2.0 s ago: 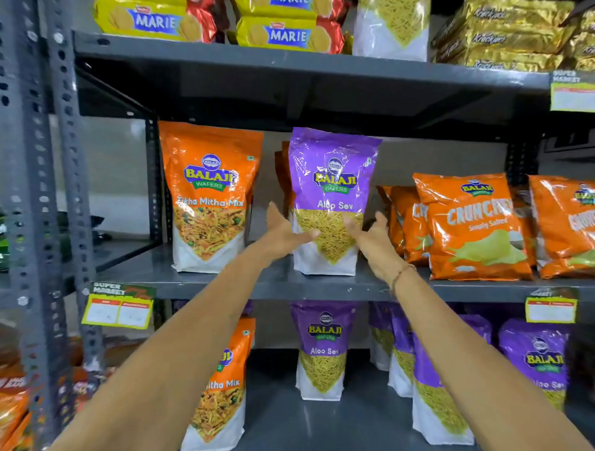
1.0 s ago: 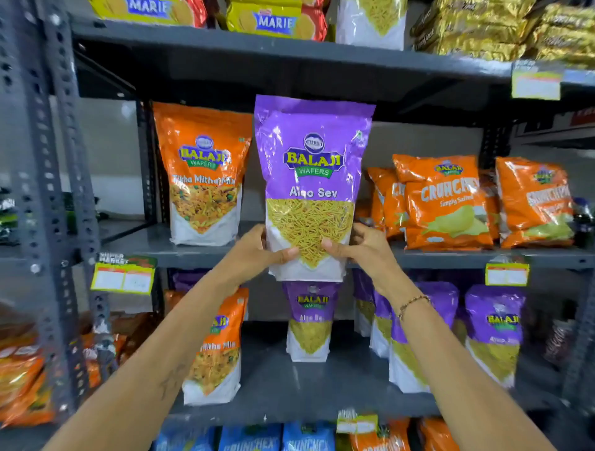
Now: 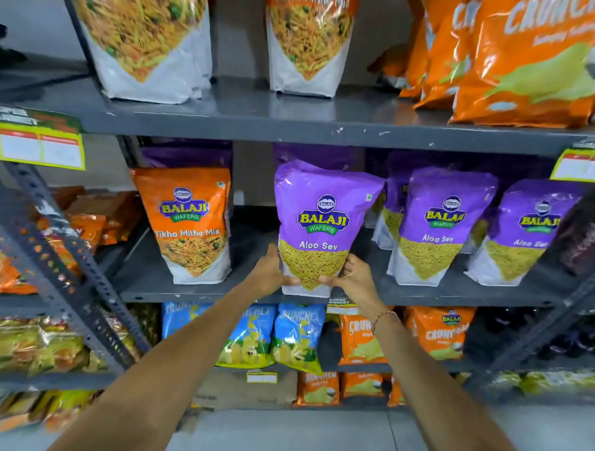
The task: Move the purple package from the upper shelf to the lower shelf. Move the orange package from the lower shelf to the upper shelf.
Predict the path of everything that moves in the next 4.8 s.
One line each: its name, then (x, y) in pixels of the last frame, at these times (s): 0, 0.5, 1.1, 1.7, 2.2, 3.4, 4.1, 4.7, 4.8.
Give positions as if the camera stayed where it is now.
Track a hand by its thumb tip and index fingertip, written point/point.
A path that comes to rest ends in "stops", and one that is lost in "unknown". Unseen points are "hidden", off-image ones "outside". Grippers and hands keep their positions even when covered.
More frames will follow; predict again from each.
orange Balaji Tikha Mitha Mix package: (188, 226) (188, 226) (188, 226) (188, 226) (191, 223) outside outside outside outside
left hand: (302, 280)/(283, 253) (305, 270)/(289, 250) (306, 270)/(290, 249) (176, 262)/(176, 257) (188, 275)/(169, 245) (187, 88)/(158, 115) (299, 64)/(260, 67) (298, 86)/(263, 75) (296, 87)/(264, 77)
right hand: (320, 282)/(329, 258) (324, 268)/(332, 249) (322, 268)/(331, 245) (260, 270)/(265, 270) (201, 274)/(222, 246) (246, 134)/(270, 99) (332, 91)/(344, 68) (325, 89)/(333, 64) (324, 87)/(333, 62)

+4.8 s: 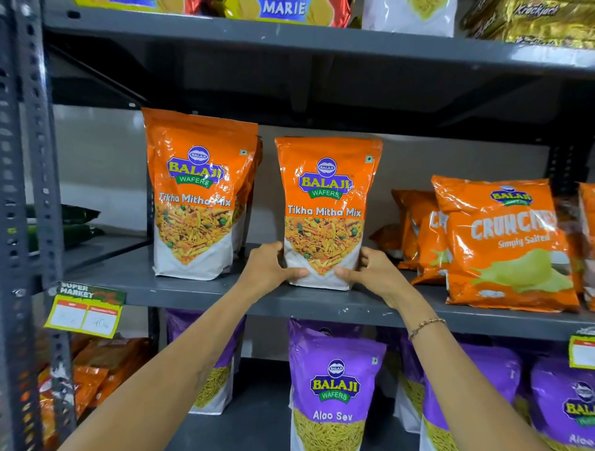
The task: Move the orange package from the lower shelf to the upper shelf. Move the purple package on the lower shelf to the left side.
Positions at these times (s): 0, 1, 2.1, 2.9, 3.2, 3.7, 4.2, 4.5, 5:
purple Balaji Aloo Sev package: (333, 396) (333, 396) (327, 394) (201, 380) (193, 382) (194, 380) (184, 383) stops
orange Balaji Tikha Mitha Mix package: (324, 211) (318, 249) stops
left hand: (308, 270)/(282, 265) (322, 370)/(315, 376) outside/(297, 429) outside/(169, 413) outside/(161, 417) (165, 440)/(136, 408) (244, 386)/(250, 386) (292, 271)/(291, 281) (321, 113)/(316, 101)
right hand: (331, 271)/(338, 251) (348, 405)/(342, 400) outside/(340, 431) outside/(209, 422) outside/(200, 420) outside/(214, 418) (279, 416)/(282, 417) (351, 292)/(351, 288) (402, 111)/(397, 118)

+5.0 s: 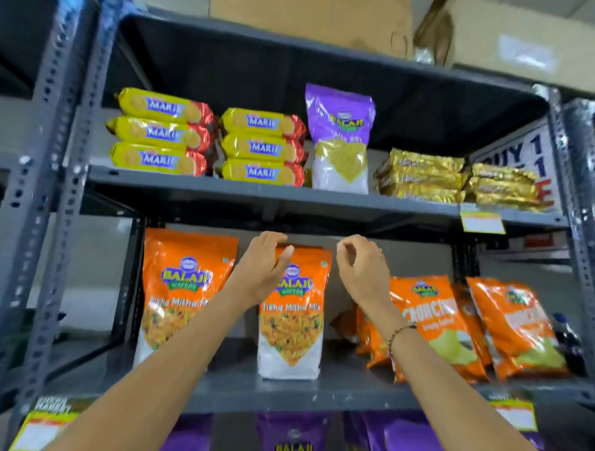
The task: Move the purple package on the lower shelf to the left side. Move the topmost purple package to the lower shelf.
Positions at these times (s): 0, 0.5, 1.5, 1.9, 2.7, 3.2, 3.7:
purple Balaji Aloo Sev package: (340, 139) (340, 139) (359, 134) (356, 181) outside outside outside
left hand: (290, 247)/(286, 235) (327, 176)/(324, 166) (352, 153)/(342, 164) (351, 225)/(347, 223) outside outside outside
right hand: (341, 245)/(338, 247) (362, 181)/(364, 183) (366, 151)/(363, 172) (375, 220)/(380, 229) outside outside outside

